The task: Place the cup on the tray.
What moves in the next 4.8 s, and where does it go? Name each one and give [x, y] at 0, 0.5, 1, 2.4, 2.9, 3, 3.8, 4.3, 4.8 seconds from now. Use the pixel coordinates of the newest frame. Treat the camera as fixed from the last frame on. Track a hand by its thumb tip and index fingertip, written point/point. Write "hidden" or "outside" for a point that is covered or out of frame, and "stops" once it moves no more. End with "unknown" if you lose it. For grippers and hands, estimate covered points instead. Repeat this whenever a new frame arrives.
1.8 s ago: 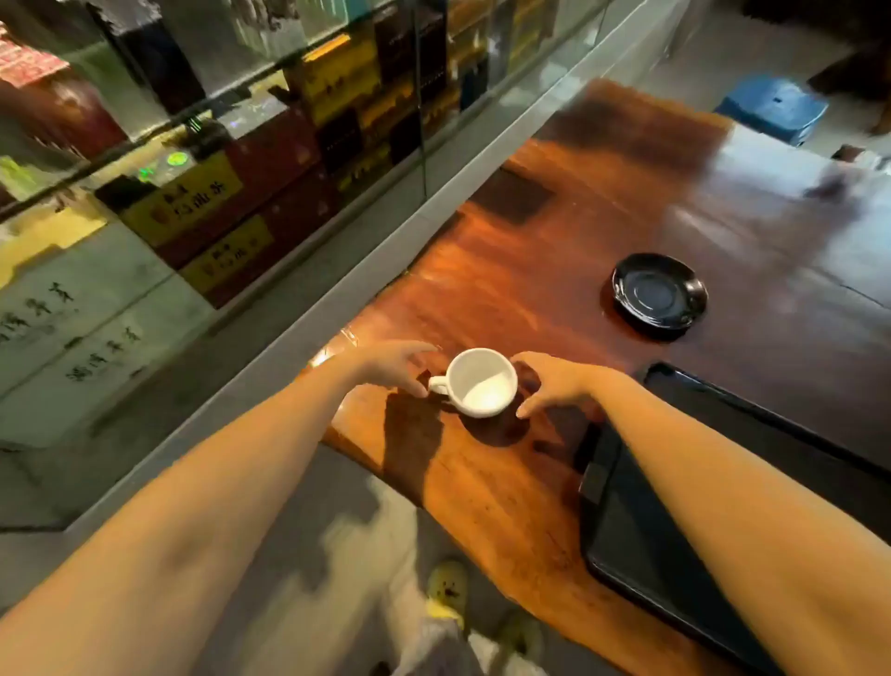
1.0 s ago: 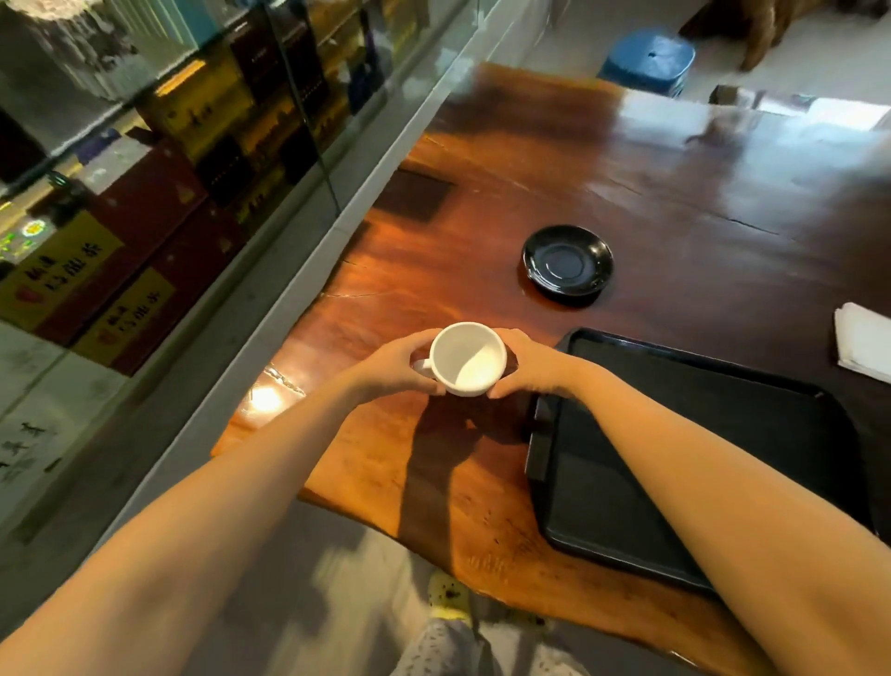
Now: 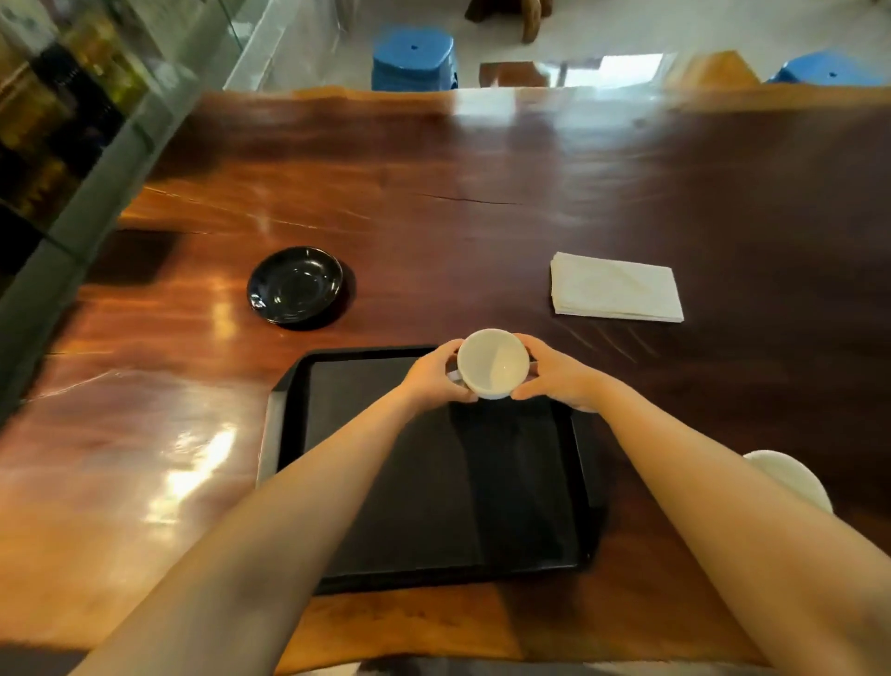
small white cup: [493, 364] [512, 366] stops
large white cup: [789, 481] [789, 481] hidden [762, 493] [770, 480] [774, 472] [611, 287] [352, 299] [354, 362]
left hand: [476, 397]/[472, 344] [497, 398]/[491, 346] [472, 343]/[469, 317] [721, 510]/[727, 454] [741, 504]/[742, 445] [745, 499]/[744, 441] [581, 341]/[582, 270] [333, 347]/[333, 286] [337, 407]/[335, 351]
right hand: [510, 399]/[498, 344] [527, 401]/[520, 345] [577, 391]/[570, 349] [800, 560]/[788, 485] [794, 532]/[789, 467] [800, 526]/[792, 458] [649, 344]/[622, 271] [392, 344]/[364, 285] [383, 398]/[367, 344]

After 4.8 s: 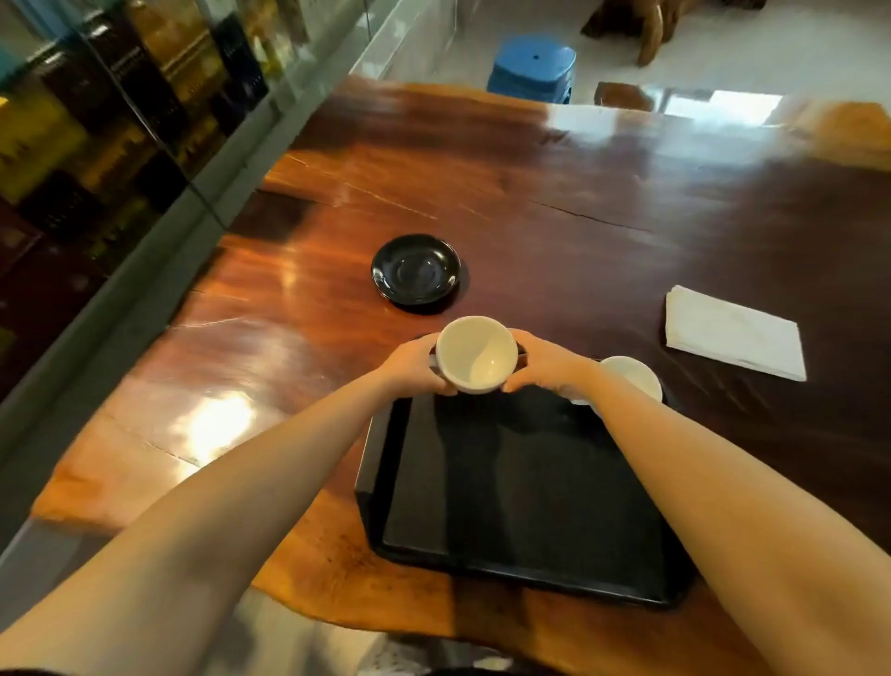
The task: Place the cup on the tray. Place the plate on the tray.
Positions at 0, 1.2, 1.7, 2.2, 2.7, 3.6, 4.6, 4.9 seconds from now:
large white cup: [476, 354] [468, 370] stops
black saucer plate: [416, 270] [416, 270] [416, 270] [416, 270] [416, 270] [424, 280] [571, 329] [620, 414]
left hand: [457, 393]/[459, 340] [437, 414]/[436, 365] [427, 321]/[423, 300] [407, 264]/[402, 250] [380, 243]/[379, 231] [384, 271]/[385, 266] [524, 319]/[525, 308] [569, 404]/[580, 395]
right hand: [503, 394]/[489, 339] [501, 405]/[492, 365] [532, 326]/[535, 318] [514, 242]/[514, 237] [450, 244]/[458, 244] [451, 268]/[444, 255] [635, 332]/[619, 307] [694, 426]/[675, 395]

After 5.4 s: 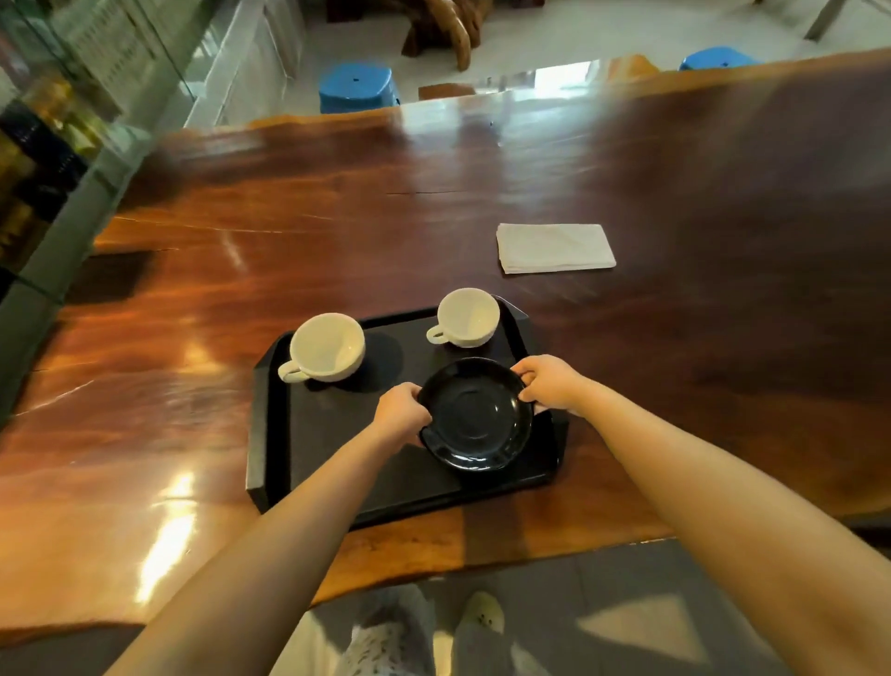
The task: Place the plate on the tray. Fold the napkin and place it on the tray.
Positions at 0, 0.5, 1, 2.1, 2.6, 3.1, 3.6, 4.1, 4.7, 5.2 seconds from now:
white napkin: [554, 248] [554, 248] [554, 248] [554, 248] [539, 259] [527, 276] [535, 288] [533, 296] [533, 294] [541, 309]
left hand: [425, 421]/[432, 402] [433, 426]/[432, 406] [432, 402]/[425, 382] [494, 264]/[491, 271] [529, 266]/[522, 258] [513, 249]/[496, 251] [510, 271]/[506, 263] [512, 272]/[505, 248] [535, 238]/[529, 236] [552, 238]/[553, 230]
right hand: [526, 398]/[507, 385] [522, 393]/[515, 388] [516, 387]/[521, 381] [585, 266]/[594, 269] [620, 257]/[612, 259] [564, 268]/[553, 252] [572, 250]/[567, 245] [560, 251]/[554, 229] [585, 262]/[600, 238] [567, 274]/[562, 253]

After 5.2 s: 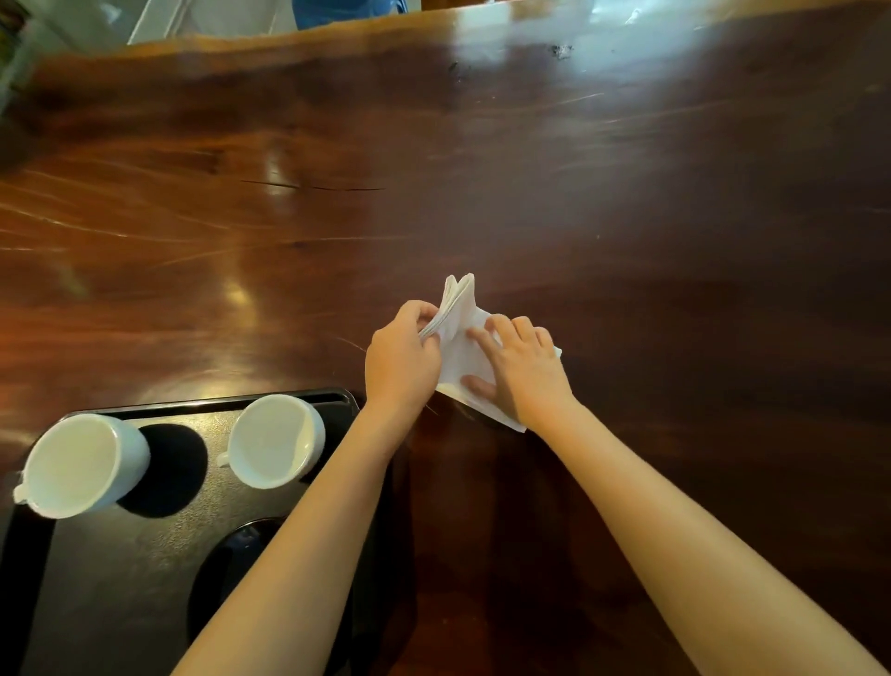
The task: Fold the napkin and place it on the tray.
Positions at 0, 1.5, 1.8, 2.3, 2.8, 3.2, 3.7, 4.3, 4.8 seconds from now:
white napkin: [479, 360] [531, 390] [535, 389] [525, 399] [529, 410] [535, 420] [535, 416] [530, 407] [548, 422]
left hand: [427, 332]/[437, 312] [538, 445]/[533, 415] [531, 389]/[513, 350] [523, 392]/[501, 349] [517, 398]/[498, 352] [518, 410]/[499, 358] [546, 456]/[533, 404] [525, 454]/[532, 409] [520, 416]/[522, 399]
right hand: [466, 370]/[475, 326] [576, 393]/[574, 351] [583, 404]/[562, 353] [520, 388]/[518, 337] [532, 417]/[530, 353] [545, 451]/[548, 374] [554, 460]/[547, 378] [591, 457]/[579, 439] [558, 412]/[553, 417]

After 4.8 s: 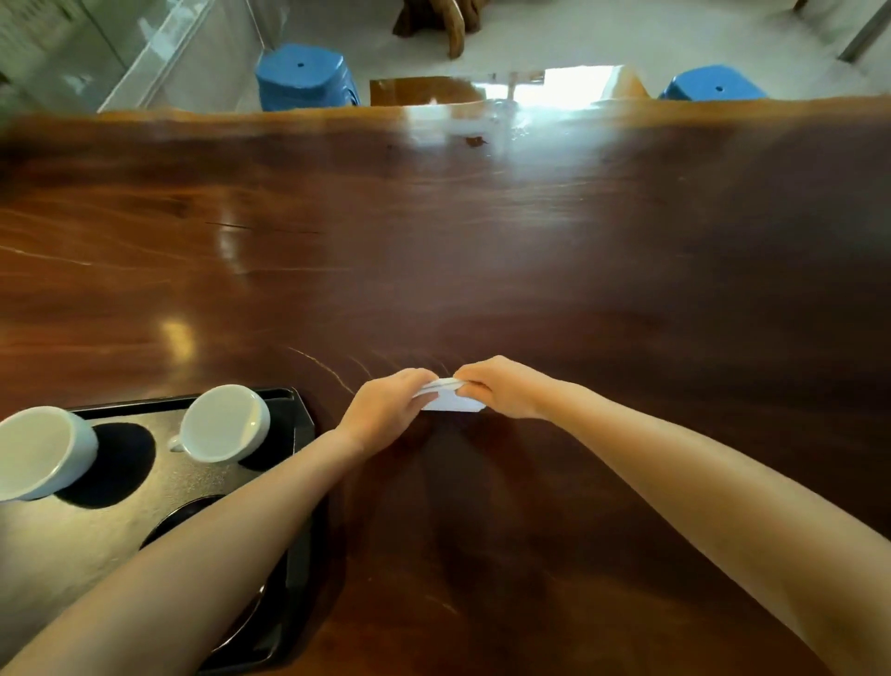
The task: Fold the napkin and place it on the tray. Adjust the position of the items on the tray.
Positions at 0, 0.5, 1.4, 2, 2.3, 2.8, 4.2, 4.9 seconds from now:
white napkin: [451, 394] [379, 391] [76, 532] [68, 578] [79, 578] [89, 574] [64, 559] [47, 571]
left hand: [431, 393]/[434, 383] [325, 349]/[334, 354] outside outside/[6, 530] [20, 588]/[6, 534] [19, 573]/[45, 525] [52, 646]/[74, 572] outside
right hand: [459, 388]/[457, 395] [397, 322]/[393, 338] [62, 476]/[96, 472] [62, 521]/[92, 532] [76, 523]/[102, 532] [60, 568]/[97, 509] [87, 652]/[189, 550] outside/[26, 601]

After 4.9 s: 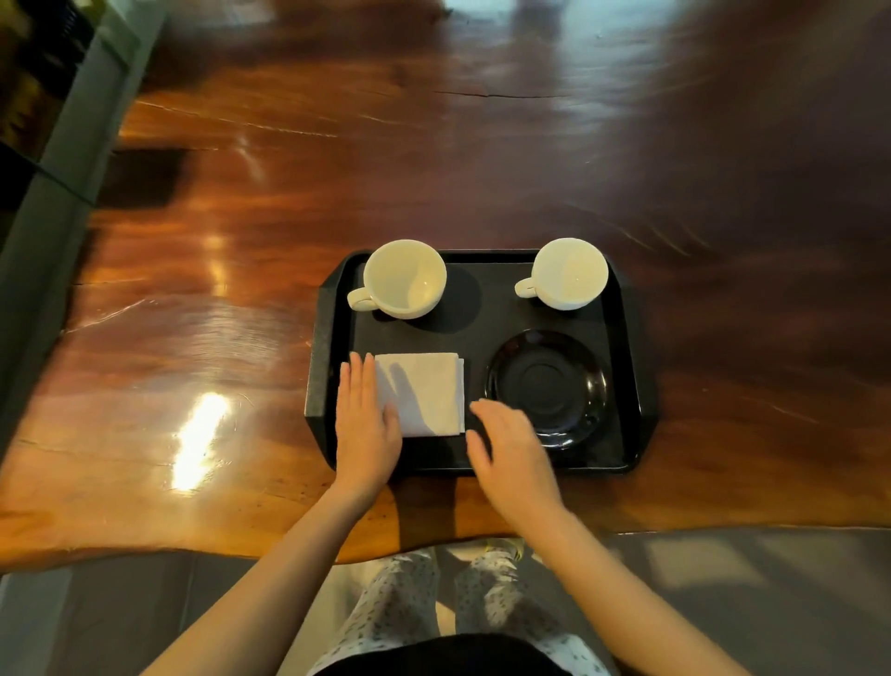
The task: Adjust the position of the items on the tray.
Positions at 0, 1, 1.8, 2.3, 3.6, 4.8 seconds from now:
small white cup: [569, 273] [569, 273] [556, 278] [554, 279] stops
left hand: [383, 397]/[362, 352] [397, 397]/[368, 351] [400, 311]/[394, 257] [382, 336]/[351, 291] [420, 314]/[386, 243] [503, 428]/[491, 393]
right hand: [469, 427]/[472, 395] [459, 397]/[461, 381] [533, 311]/[587, 268] [552, 331]/[597, 301] [536, 316]/[604, 283] [589, 356]/[584, 340]

